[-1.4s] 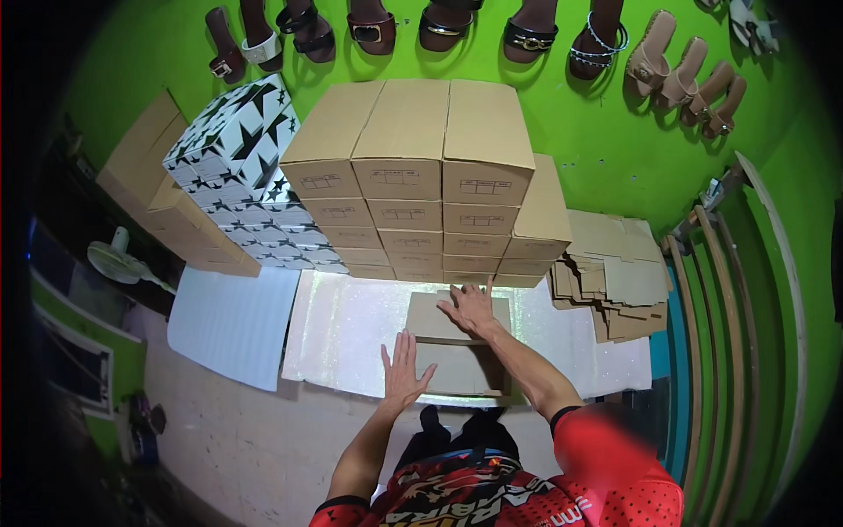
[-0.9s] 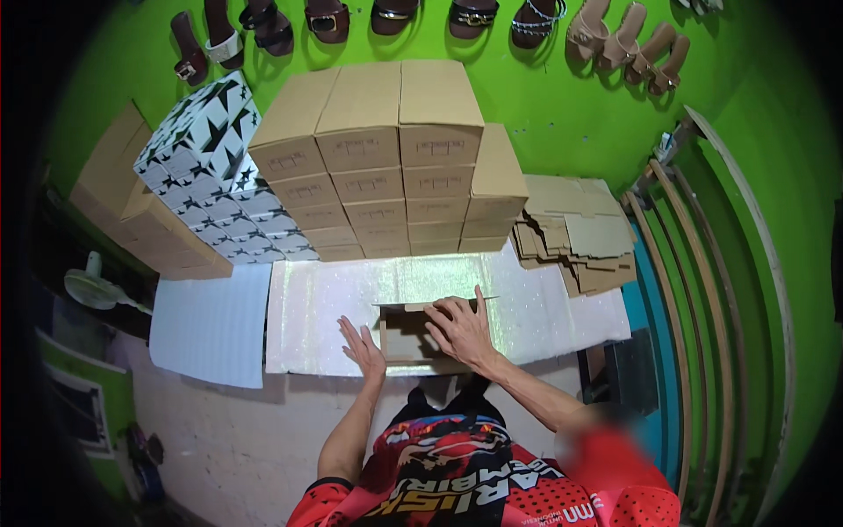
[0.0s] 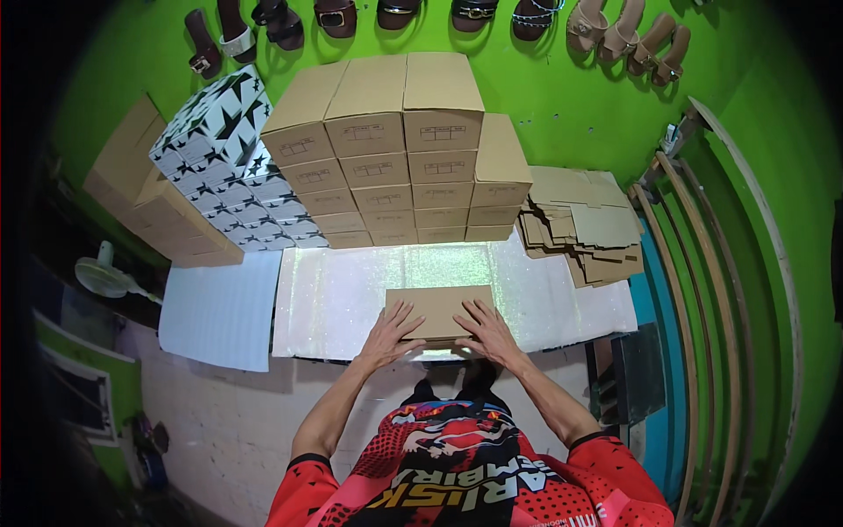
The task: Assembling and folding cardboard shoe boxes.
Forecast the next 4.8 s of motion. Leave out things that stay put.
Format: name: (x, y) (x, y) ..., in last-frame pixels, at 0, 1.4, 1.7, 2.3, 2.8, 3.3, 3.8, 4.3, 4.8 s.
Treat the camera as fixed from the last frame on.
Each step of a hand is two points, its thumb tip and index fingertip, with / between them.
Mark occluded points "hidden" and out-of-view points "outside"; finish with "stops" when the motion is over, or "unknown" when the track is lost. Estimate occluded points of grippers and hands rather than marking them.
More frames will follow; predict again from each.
brown cardboard shoe box: (439, 315) (436, 310) (434, 317) (433, 321) (442, 301) (431, 278) (425, 248) (428, 261) (543, 244)
left hand: (423, 347)/(424, 318) (412, 330)/(410, 301) (419, 299)/(398, 282) (422, 304)/(405, 284) (434, 348)/(420, 323) (414, 287)/(416, 273) (416, 241)/(410, 217) (424, 291)/(429, 240) (524, 294)/(553, 241)
right hand: (457, 344)/(455, 316) (444, 310)/(454, 282) (436, 355)/(454, 325) (434, 349)/(437, 322) (437, 360)/(441, 331) (431, 295)/(434, 271) (423, 266)/(434, 220) (444, 290)/(436, 237) (556, 296)/(559, 223)

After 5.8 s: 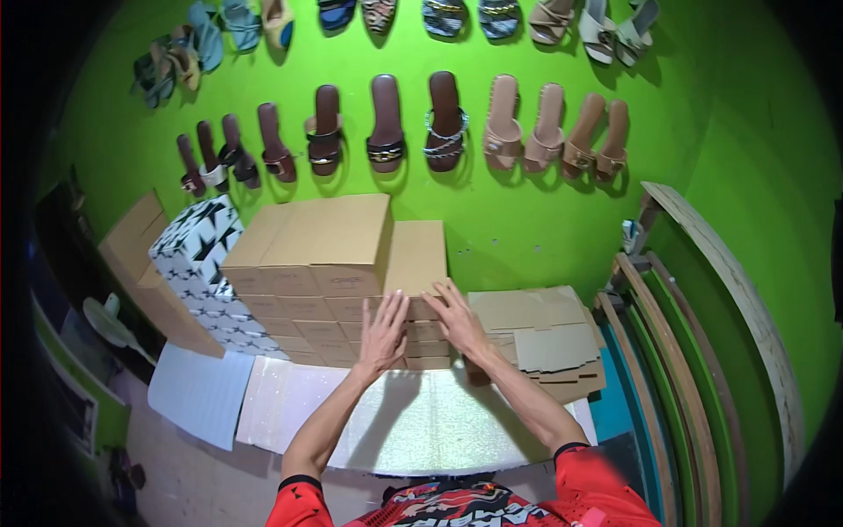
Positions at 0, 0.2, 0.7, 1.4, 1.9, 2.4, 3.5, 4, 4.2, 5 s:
foldable brown cardboard shoe box: (533, 324) (533, 324) (536, 329) (523, 411) (508, 421) (475, 440) (380, 428) (360, 460) (356, 463) (355, 438)
left hand: (404, 336)/(406, 298) (403, 337)/(403, 300) (449, 402)/(463, 374) (463, 421)/(467, 391) (471, 432)/(467, 402) (434, 435)/(440, 428) (367, 427)/(356, 398) (355, 420)/(354, 422) (352, 414)/(354, 415) (363, 463)/(356, 434)
right hand: (441, 321)/(423, 294) (429, 320)/(426, 289) (509, 343)/(522, 327) (506, 411)/(523, 388) (503, 403)/(509, 387) (461, 416)/(464, 406) (410, 443)/(409, 420) (384, 475)/(392, 465) (369, 467)/(382, 460) (366, 459)/(370, 433)

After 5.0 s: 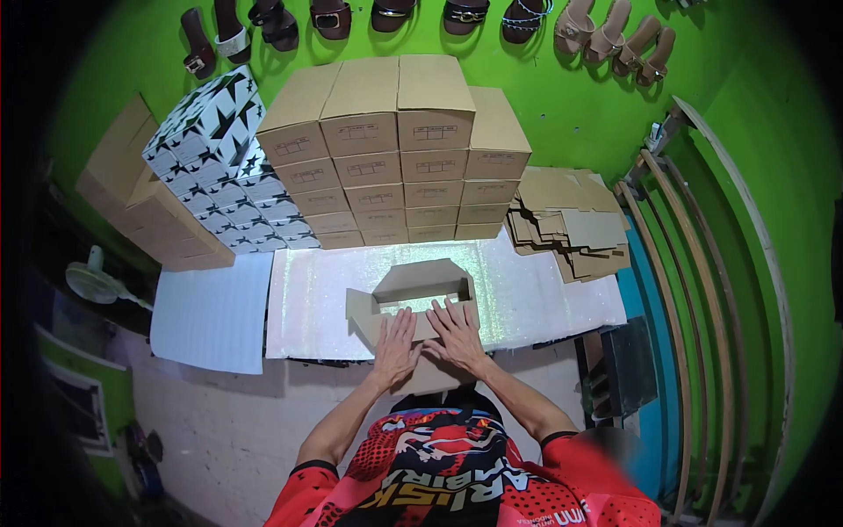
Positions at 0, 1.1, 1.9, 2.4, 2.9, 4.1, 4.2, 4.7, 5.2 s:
right hand: (428, 341)/(430, 310) (450, 340)/(462, 309) (453, 330)/(470, 294) unknown

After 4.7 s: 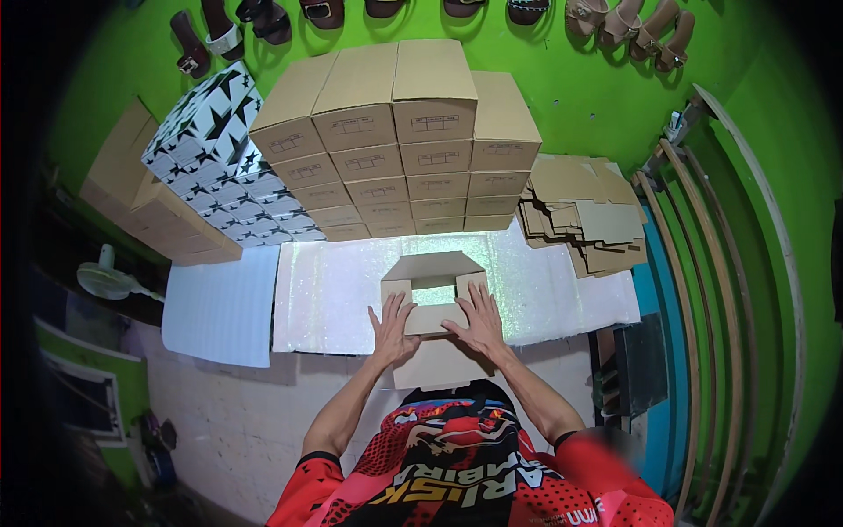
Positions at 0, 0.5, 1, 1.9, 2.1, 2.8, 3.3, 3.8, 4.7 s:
foldable brown cardboard shoe box: (435, 307) (437, 308) (432, 311) (432, 322) (433, 321) (432, 323) stops
left hand: (419, 341)/(413, 304) (426, 339)/(415, 300) (430, 339)/(417, 302) (428, 346)/(418, 313) (433, 343)/(423, 309) (425, 350)/(419, 290) (392, 305)/(367, 279) (425, 324)/(409, 285) (383, 292)/(362, 278)
right hand: (444, 325)/(459, 293) (443, 337)/(454, 299) (442, 332)/(451, 301) (446, 311)/(451, 305) (443, 305)/(452, 289) (444, 344)/(436, 285) (455, 301)/(473, 268) (422, 315)/(433, 280) (451, 286)/(472, 272)

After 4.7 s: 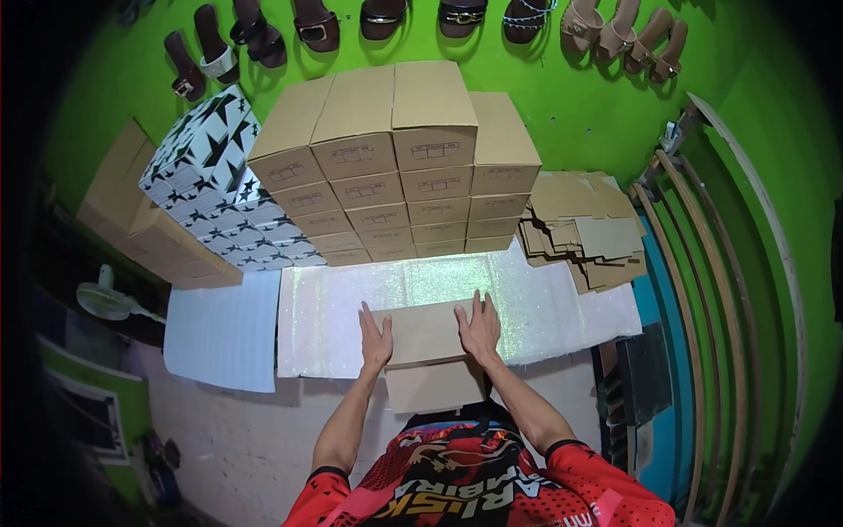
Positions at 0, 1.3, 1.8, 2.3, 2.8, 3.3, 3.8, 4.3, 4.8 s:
foldable brown cardboard shoe box: (429, 344) (427, 320) (431, 327) stops
left hand: (385, 318)/(363, 305) (386, 338)/(382, 302) (395, 366)/(400, 356) (409, 353)/(385, 325) (411, 332)/(383, 304) (407, 335)/(384, 310) (401, 334)/(386, 317) (406, 338)/(400, 330) (378, 331)/(366, 318)
right hand: (453, 310)/(472, 295) (467, 338)/(465, 296) (473, 352)/(473, 344) (446, 358)/(453, 325) (442, 324)/(459, 288) (423, 291)/(435, 273) (414, 284)/(430, 269) (415, 285)/(430, 272) (433, 265)/(440, 259)

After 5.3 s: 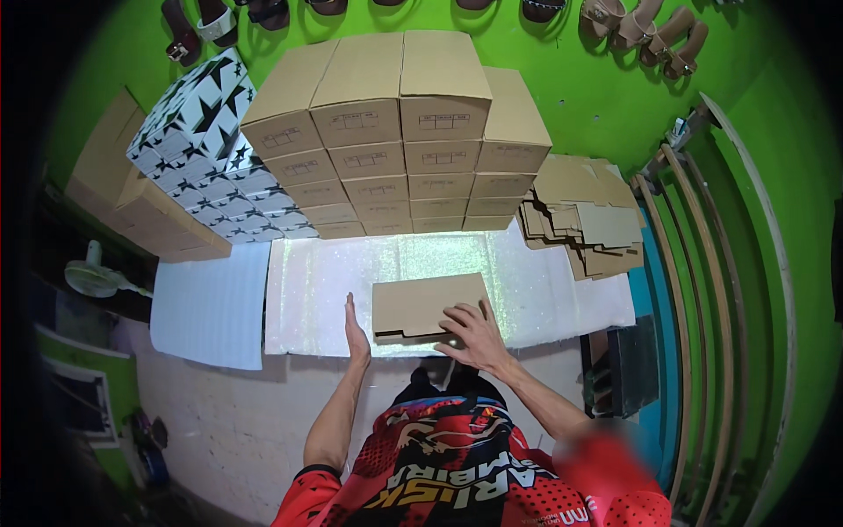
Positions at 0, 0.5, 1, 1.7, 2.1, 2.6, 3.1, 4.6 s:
foldable brown cardboard shoe box: (429, 310) (428, 305) (429, 306) (432, 305) (424, 304) (423, 304) (416, 298) (423, 289)
left hand: (349, 306)/(352, 296) (380, 308)/(368, 299) (420, 347)/(413, 307) (426, 341)/(421, 306) (420, 339)/(408, 304) (393, 312)/(365, 292) (388, 297)/(356, 287) (418, 350)/(411, 328)
right hand: (442, 341)/(447, 319) (464, 311)/(489, 282) (446, 342)/(444, 302) (443, 339)/(440, 305) (437, 325)/(440, 292) (471, 278)/(480, 267) (457, 314)/(463, 289) (431, 353)/(429, 343)

